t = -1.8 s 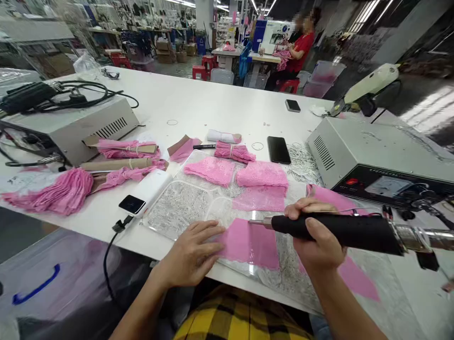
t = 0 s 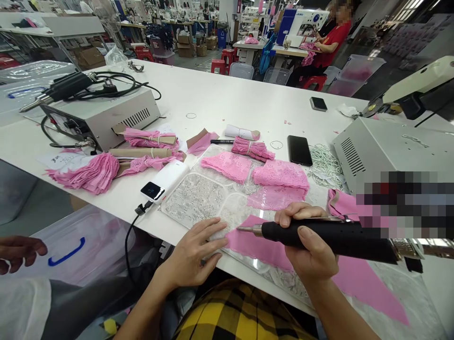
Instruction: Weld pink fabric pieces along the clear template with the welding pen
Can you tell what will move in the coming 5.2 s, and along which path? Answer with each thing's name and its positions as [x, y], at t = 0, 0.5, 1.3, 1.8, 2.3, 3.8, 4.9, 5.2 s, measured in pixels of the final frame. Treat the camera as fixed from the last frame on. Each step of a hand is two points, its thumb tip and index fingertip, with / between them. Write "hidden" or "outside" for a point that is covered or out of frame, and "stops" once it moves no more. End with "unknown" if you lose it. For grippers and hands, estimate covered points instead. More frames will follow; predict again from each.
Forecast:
black welding pen: [333, 239] outside outside outside outside outside outside outside
left hand: [216, 251]/[232, 242] [214, 237]/[229, 234] [347, 301]/[351, 277] [373, 313]/[373, 277] [373, 315]/[373, 281] [369, 318]/[370, 282] [380, 331]/[380, 293] [370, 336]/[362, 312]
right hand: [300, 227]/[297, 220] [447, 253]/[443, 239] outside outside outside outside outside outside

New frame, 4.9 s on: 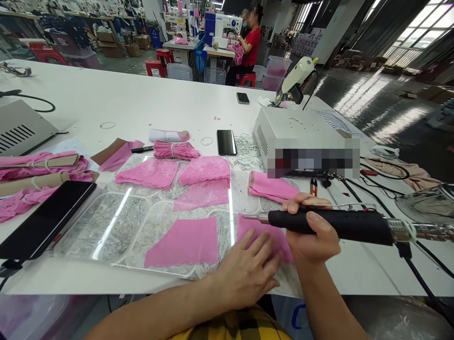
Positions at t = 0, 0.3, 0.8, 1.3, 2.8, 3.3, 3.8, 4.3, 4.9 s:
black welding pen: [339, 226] [335, 230] [328, 229] [329, 232] [347, 231] [376, 241] [385, 243] [429, 274] [452, 285]
left hand: [282, 287]/[281, 254] [272, 296]/[270, 277] [270, 294]/[269, 275] [270, 294]/[269, 276] [255, 260]/[254, 242] [253, 257]/[255, 241] [252, 256]/[255, 241] stops
right hand: [309, 216]/[306, 207] [308, 222]/[304, 214] [299, 222]/[297, 216] [305, 229]/[300, 222] [314, 218]/[315, 214] [343, 226]/[342, 219] [357, 229]/[354, 222] [388, 255]/[384, 244] [405, 264]/[400, 253]

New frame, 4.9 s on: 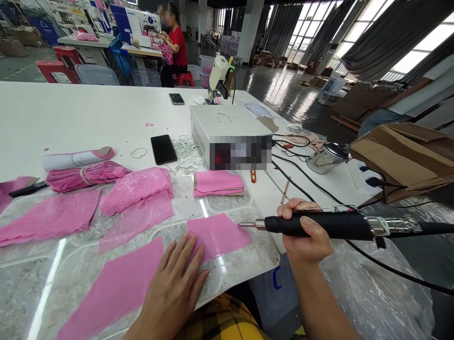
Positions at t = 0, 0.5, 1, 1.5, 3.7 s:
black welding pen: [325, 225] [327, 230] [347, 238] [346, 241] [272, 245]
left hand: [202, 266]/[206, 249] [203, 266]/[205, 249] [203, 267]/[205, 249] [203, 266]/[205, 249] [153, 322]/[159, 295]
right hand: [302, 221]/[298, 213] [304, 223]/[300, 216] [322, 232]/[316, 222] [322, 235]/[316, 225] [274, 237]/[269, 231]

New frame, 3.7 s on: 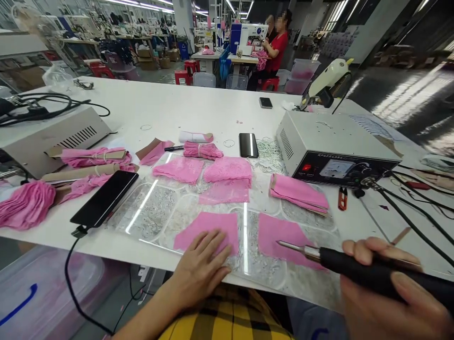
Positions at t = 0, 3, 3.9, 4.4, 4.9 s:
black welding pen: [387, 279] [347, 239] outside outside [334, 287]
pink layered fabric piece: [285, 240] [285, 240] [284, 231] [272, 231] [225, 226]
left hand: [225, 263]/[232, 249] [229, 259]/[239, 261] [296, 269]/[297, 266] [299, 226]/[301, 234] [207, 220]/[205, 224]
right hand: [394, 272]/[386, 262] [384, 248]/[356, 236] outside outside/[446, 292] [276, 266]/[272, 259]

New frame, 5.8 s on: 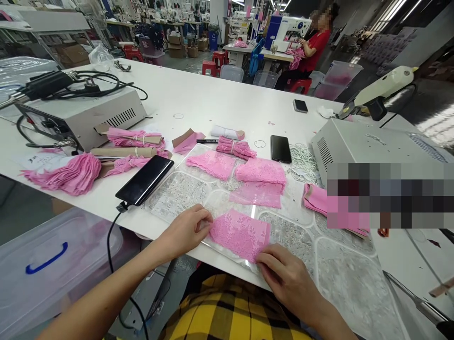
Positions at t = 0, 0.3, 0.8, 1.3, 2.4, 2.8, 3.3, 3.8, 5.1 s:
pink layered fabric piece: hidden hidden hidden [239, 237] [211, 160] hidden hidden hidden hidden
pink layered fabric piece: [240, 234] [239, 235] [241, 234] [242, 234] [211, 157] stops
sheer pink lace piece: [258, 195] [258, 195] [258, 195] [258, 195] [258, 195] [258, 195] [258, 202] [247, 215] [243, 221]
left hand: [209, 226]/[211, 227] [207, 235]/[211, 235] [208, 232]/[215, 233] [210, 233]/[216, 233] [201, 151]/[201, 148] [217, 172]/[217, 175] [235, 199]/[232, 205] [226, 210]/[225, 212] [248, 179]/[248, 174]
right hand: [263, 262]/[255, 262] [264, 265]/[255, 261] [267, 260]/[260, 264] [269, 258]/[262, 261] [233, 162]/[231, 168] [261, 176]/[257, 180] [277, 212]/[277, 218] [272, 207]/[268, 209] [272, 178]/[265, 172]

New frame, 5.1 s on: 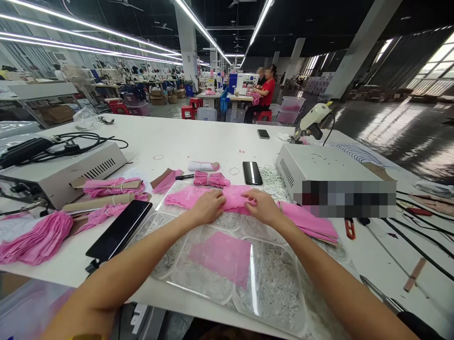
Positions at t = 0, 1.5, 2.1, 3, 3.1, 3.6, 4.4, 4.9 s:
sheer pink lace piece: [223, 257] [223, 257] [223, 257] [229, 251] [241, 257] [247, 261] stops
sheer pink lace piece: [236, 196] [233, 194] [239, 191] [293, 272] [296, 273] [288, 276] [294, 281] [294, 281]
left hand: [227, 209]/[226, 204] [232, 194]/[231, 187] [245, 183]/[244, 178] [252, 263]/[264, 257] [236, 264]/[252, 253] [238, 283]/[253, 260] [295, 212]/[293, 205] [305, 217]/[297, 216]
right hand: [247, 205]/[240, 200] [238, 190]/[237, 196] [255, 182]/[249, 174] [351, 299]/[349, 304] [349, 297]/[341, 291] [319, 306]/[303, 289] [355, 253]/[343, 245] [330, 232]/[322, 222]

